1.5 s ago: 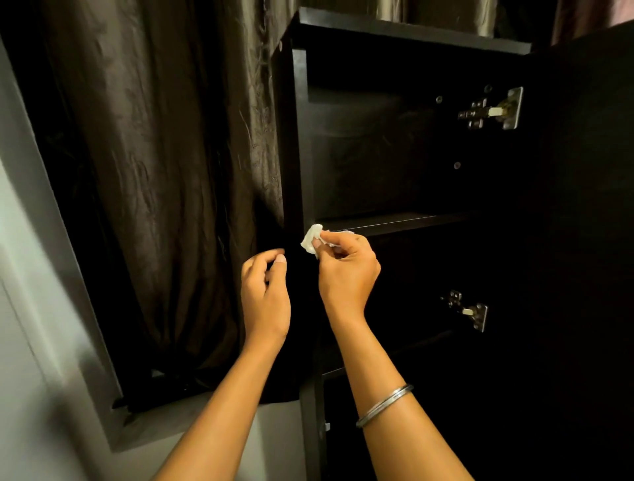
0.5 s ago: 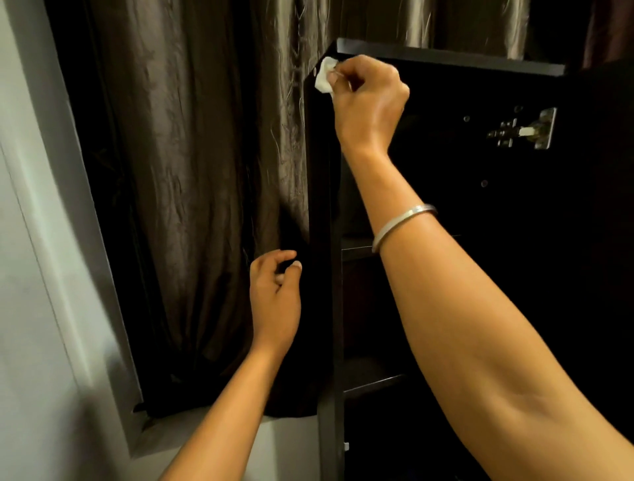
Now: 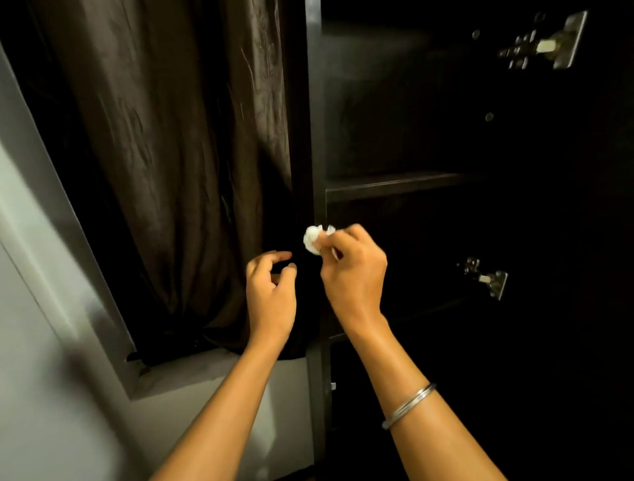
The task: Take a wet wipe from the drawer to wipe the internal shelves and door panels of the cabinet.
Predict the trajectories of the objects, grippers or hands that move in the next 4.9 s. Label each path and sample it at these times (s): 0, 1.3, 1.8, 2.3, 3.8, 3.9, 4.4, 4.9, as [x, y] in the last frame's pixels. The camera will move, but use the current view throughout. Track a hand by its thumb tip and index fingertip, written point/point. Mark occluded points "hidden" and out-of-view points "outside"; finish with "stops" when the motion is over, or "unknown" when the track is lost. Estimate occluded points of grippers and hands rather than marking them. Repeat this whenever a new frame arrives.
white wet wipe: [316, 239] [320, 386] [323, 397] [334, 454] [328, 435] [328, 419] [344, 389] [372, 447]
left hand: [290, 267]/[293, 256] [295, 363]/[298, 356] [280, 406]/[283, 398] [298, 432]/[299, 423] [302, 422]/[305, 415] [302, 412]/[305, 404] [317, 391]/[328, 385] [367, 445]/[368, 429]
right hand: [327, 243]/[324, 252] [329, 390]/[327, 390] [326, 404]/[328, 400] [330, 461]/[330, 452] [326, 442]/[330, 438] [323, 425]/[328, 422] [344, 401]/[345, 387] [374, 427]/[366, 436]

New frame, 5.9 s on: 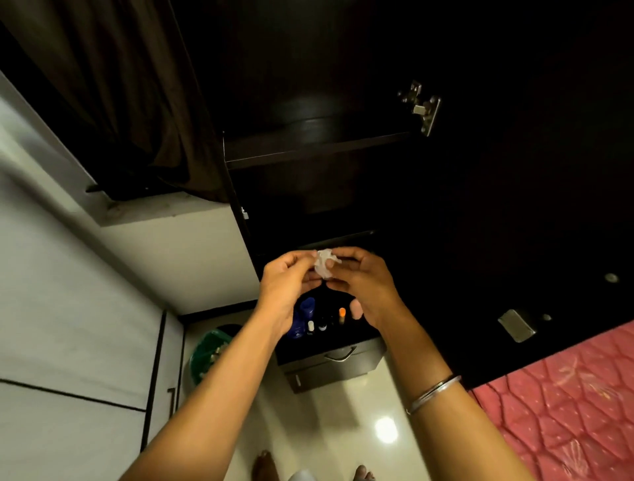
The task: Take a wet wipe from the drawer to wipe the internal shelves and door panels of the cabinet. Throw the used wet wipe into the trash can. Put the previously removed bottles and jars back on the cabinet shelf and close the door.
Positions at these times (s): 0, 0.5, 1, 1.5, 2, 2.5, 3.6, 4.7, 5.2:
white wet wipe: [325, 263] [320, 268] [278, 242] [254, 255] [220, 289] [193, 310] hidden hidden hidden
large blue Nivea lotion bottle: [296, 325] [296, 325] [296, 325] [296, 325] [296, 325] [296, 325] [296, 325] [291, 315] [275, 276]
small blue Nivea lotion bottle: [308, 307] [308, 307] [308, 307] [308, 307] [308, 307] [308, 307] [308, 307] [322, 286] [325, 247]
left hand: [316, 258]/[320, 256] [316, 262]/[318, 254] [264, 240]/[270, 235] [239, 252]/[244, 247] [172, 300]/[174, 291] [145, 323]/[148, 316] [267, 306]/[268, 293] [297, 316]/[293, 308] [280, 276]/[266, 253]
right hand: [328, 263]/[329, 255] [325, 261]/[323, 256] [274, 248]/[281, 242] [246, 253]/[250, 251] [218, 286]/[226, 284] [186, 310]/[198, 305] [328, 290]/[322, 285] [333, 282]/[335, 280] [347, 249]/[342, 246]

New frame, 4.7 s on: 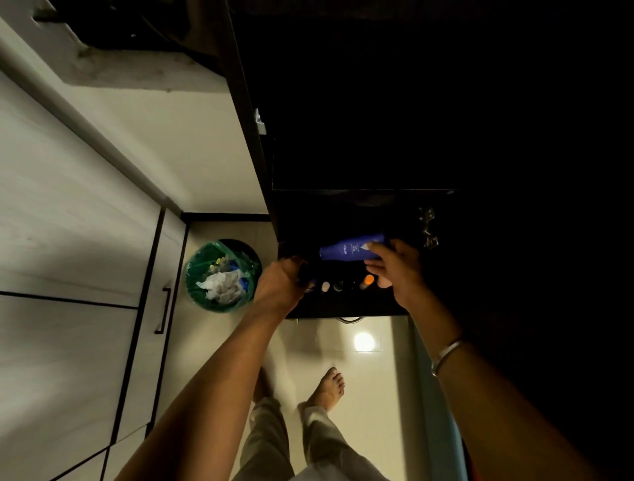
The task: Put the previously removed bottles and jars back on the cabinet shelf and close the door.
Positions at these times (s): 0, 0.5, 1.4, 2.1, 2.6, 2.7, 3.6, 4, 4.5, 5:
large blue Nivea lotion bottle: [304, 274] [293, 237] hidden hidden hidden hidden hidden hidden hidden hidden
small blue Nivea lotion bottle: [354, 249] [381, 210] hidden hidden hidden hidden hidden hidden hidden outside
left hand: [312, 280]/[309, 266] [300, 240]/[286, 198] unknown
right hand: [370, 247]/[374, 244] [415, 221]/[410, 216] unknown

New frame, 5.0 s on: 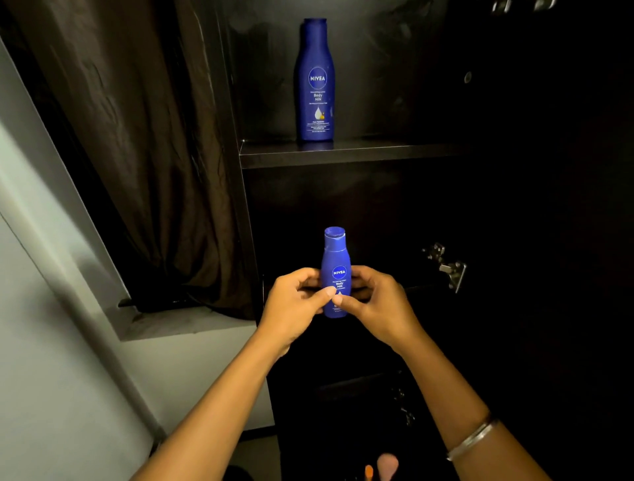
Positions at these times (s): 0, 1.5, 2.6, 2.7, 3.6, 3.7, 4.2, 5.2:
small blue Nivea lotion bottle: [336, 274] [328, 248] stops
light blue nail polish bottle with black cap: hidden [348, 463] outside [343, 475] [336, 413] [334, 385] [348, 237] [360, 120]
red nail polish bottle with black cap: hidden hidden hidden hidden [357, 418] [367, 392] [379, 252] [375, 125]
left hand: [334, 290]/[333, 275] [329, 318]/[333, 302] outside/[342, 463] outside/[344, 467] [334, 411]/[331, 404] [329, 385]/[329, 378] [342, 228]/[345, 226] [352, 108]/[342, 105]
right hand: [331, 300]/[338, 268] [368, 318]/[370, 309] [362, 471]/[357, 453] [357, 471]/[359, 461] [365, 411]/[367, 407] [375, 386]/[375, 383] [387, 235]/[380, 242] [355, 109]/[380, 118]

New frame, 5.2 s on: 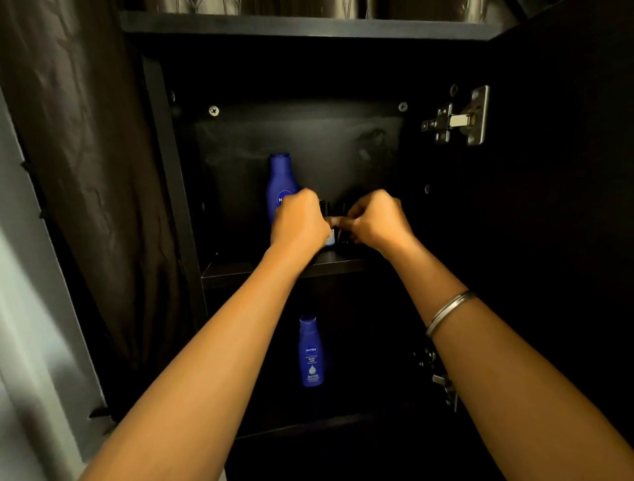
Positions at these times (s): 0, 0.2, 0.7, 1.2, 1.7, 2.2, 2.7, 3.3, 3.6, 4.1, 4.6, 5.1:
small dark bottle with white cap: outside outside outside outside outside outside outside outside outside outside [332, 440] [337, 362]
lip balm tube with orange cap: outside outside outside outside outside outside outside outside outside outside [371, 449] [381, 375]
left hand: [321, 219]/[312, 217] [327, 219]/[312, 217] [324, 231]/[311, 224] [314, 234]/[312, 222] [303, 386]/[308, 362] outside outside outside outside outside [341, 457]/[335, 443] [347, 381]/[338, 369]
right hand: [324, 220]/[349, 227] [326, 224]/[348, 226] [334, 237]/[348, 231] [347, 216]/[345, 212] [359, 336]/[349, 323] outside outside outside outside outside [373, 446]/[370, 424] [378, 369]/[380, 350]

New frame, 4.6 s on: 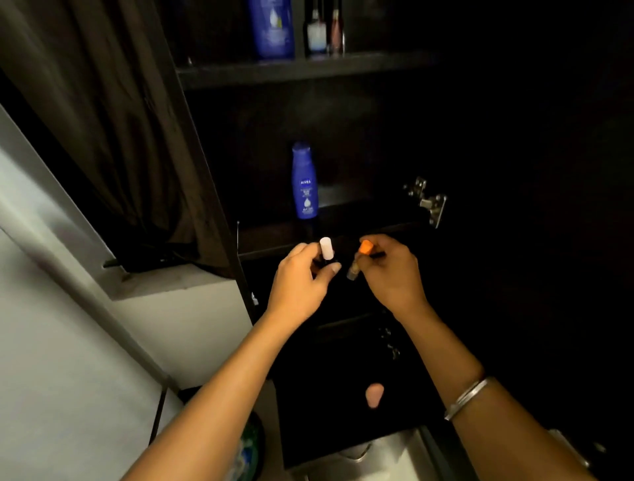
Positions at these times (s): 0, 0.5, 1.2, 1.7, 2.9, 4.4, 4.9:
small dark bottle with white cap: [327, 253] [332, 194] [340, 193] stops
lip balm tube with orange cap: [361, 258] [374, 200] [372, 192] [354, 190] stops
pink makeup sponge: [374, 395] [374, 395] [374, 395] [374, 395] [374, 395] [347, 334] [327, 284]
left hand: [336, 260]/[330, 252] [342, 205]/[333, 196] [338, 204]/[340, 194] [336, 200]/[335, 188] [333, 238]/[331, 222] [335, 337]/[334, 331] [318, 302]/[317, 288]
right hand: [363, 252]/[361, 237] [372, 189]/[374, 175] [372, 184]/[374, 169] [358, 187]/[356, 173] [367, 215]/[374, 196] [340, 341]/[343, 326] [332, 291]/[331, 276]

